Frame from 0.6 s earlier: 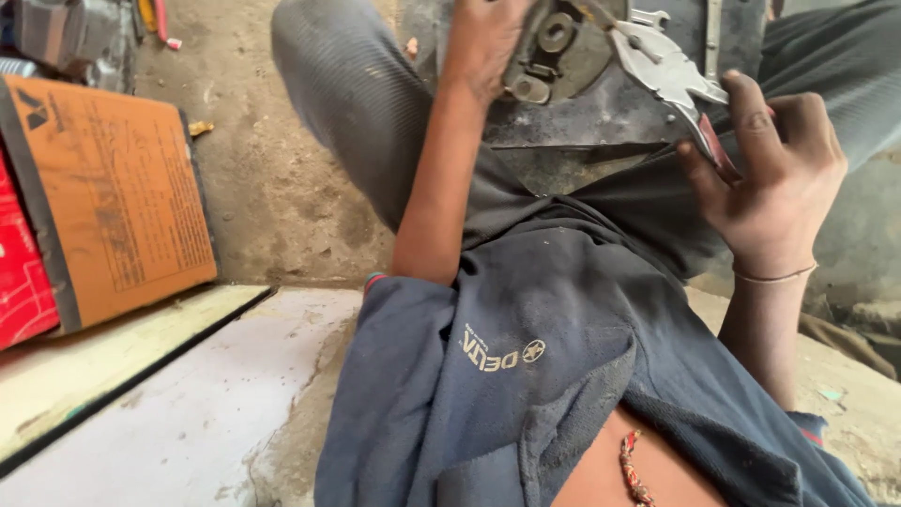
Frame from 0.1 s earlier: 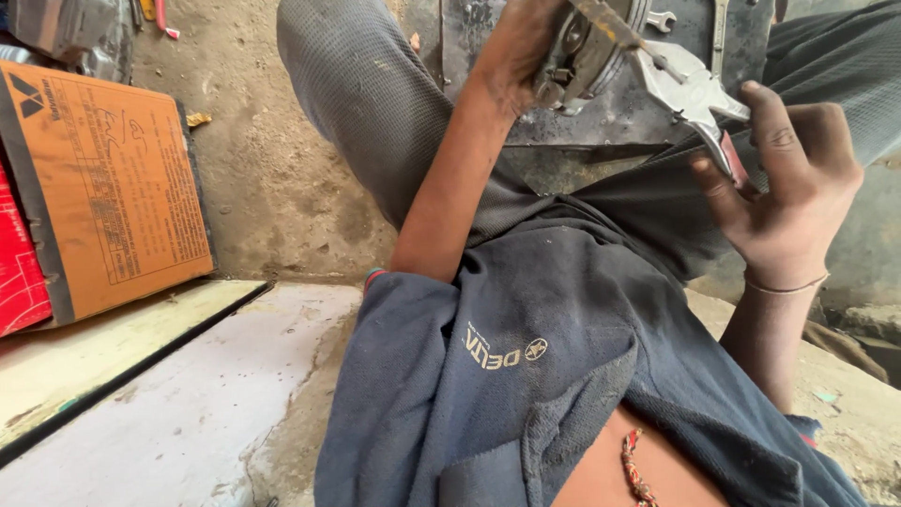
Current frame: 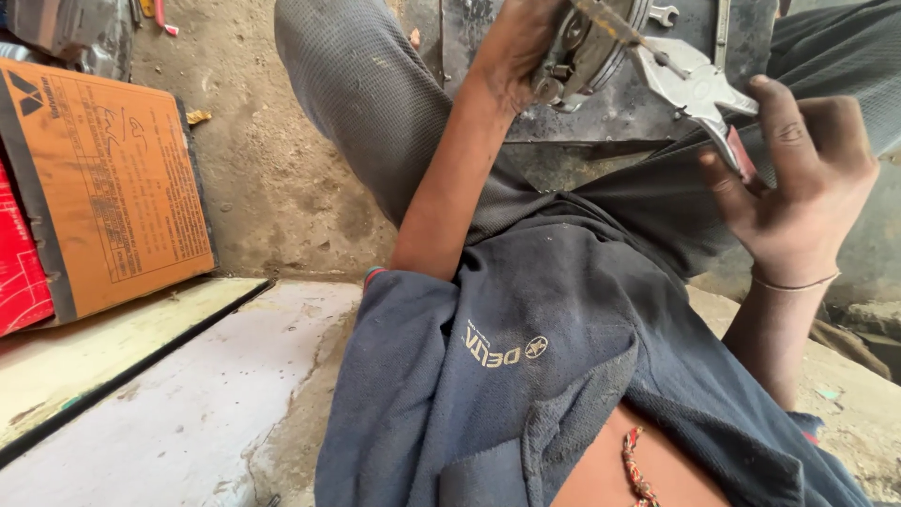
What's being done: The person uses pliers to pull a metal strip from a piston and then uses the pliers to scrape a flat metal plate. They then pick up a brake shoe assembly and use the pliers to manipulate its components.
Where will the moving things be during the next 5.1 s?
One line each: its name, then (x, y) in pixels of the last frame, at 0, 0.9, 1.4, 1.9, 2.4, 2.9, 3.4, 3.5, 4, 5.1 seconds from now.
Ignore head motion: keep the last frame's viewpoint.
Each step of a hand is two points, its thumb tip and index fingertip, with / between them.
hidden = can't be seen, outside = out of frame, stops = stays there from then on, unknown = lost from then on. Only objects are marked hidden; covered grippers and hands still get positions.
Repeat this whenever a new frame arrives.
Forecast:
round metal brake shoe assembly: (591, 42) (570, 39) (569, 47) (574, 50) (574, 50) (573, 50) (567, 21) (568, 7) outside outside
red-handled steel pliers: (701, 97) (683, 98) (700, 87) (714, 97) (710, 86) (706, 86) (701, 88) (691, 86) (649, 92) (628, 89)
flat rusty metal strip: (608, 21) (582, 26) (615, 19) (628, 27) (641, 19) (626, 16) outside outside outside outside
left hand: outside/(600, 2) outside/(580, 2) outside/(582, 5) outside/(584, 6) outside/(580, 8) outside/(583, 2) outside outside outside outside
right hand: (708, 154)/(764, 97) (702, 155)/(744, 97) (707, 149)/(756, 91) (718, 147)/(773, 91) (711, 148)/(759, 91) (709, 135)/(758, 84) (687, 146)/(740, 87) (675, 148)/(723, 87) (638, 161)/(670, 97) (621, 148)/(656, 91)

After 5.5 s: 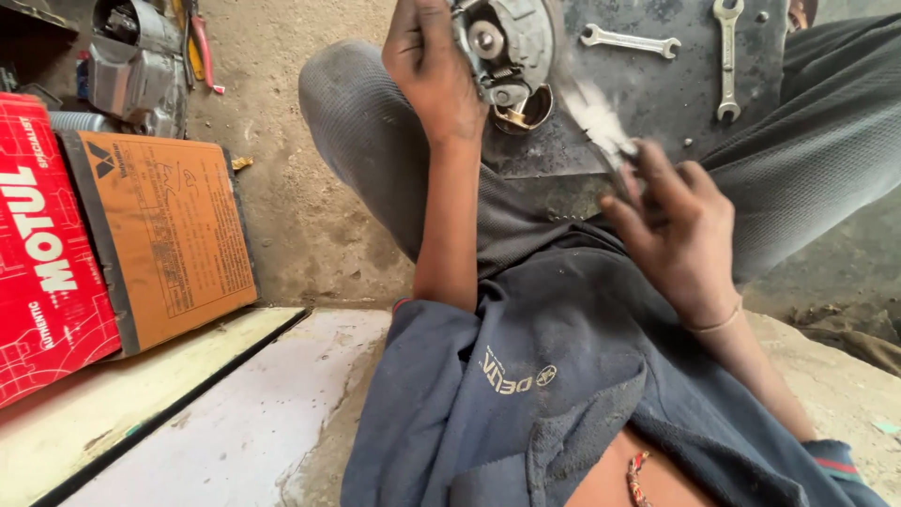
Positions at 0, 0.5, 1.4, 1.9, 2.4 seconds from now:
round metal brake shoe assembly: (504, 42) (487, 45) (472, 40) stops
red-handled steel pliers: (608, 138) (639, 125) (603, 68) (598, 68) (595, 68)
flat rusty metal strip: (559, 39) (598, 28) hidden hidden hidden
left hand: (432, 1)/(459, 30) (406, 6)/(435, 42) (399, 1)/(424, 9) (403, 2)/(428, 22) (406, 1)/(428, 18)
right hand: (612, 188)/(642, 131) (637, 183)/(667, 131) (622, 123)/(653, 86) (613, 129)/(645, 90) (603, 137)/(652, 84)

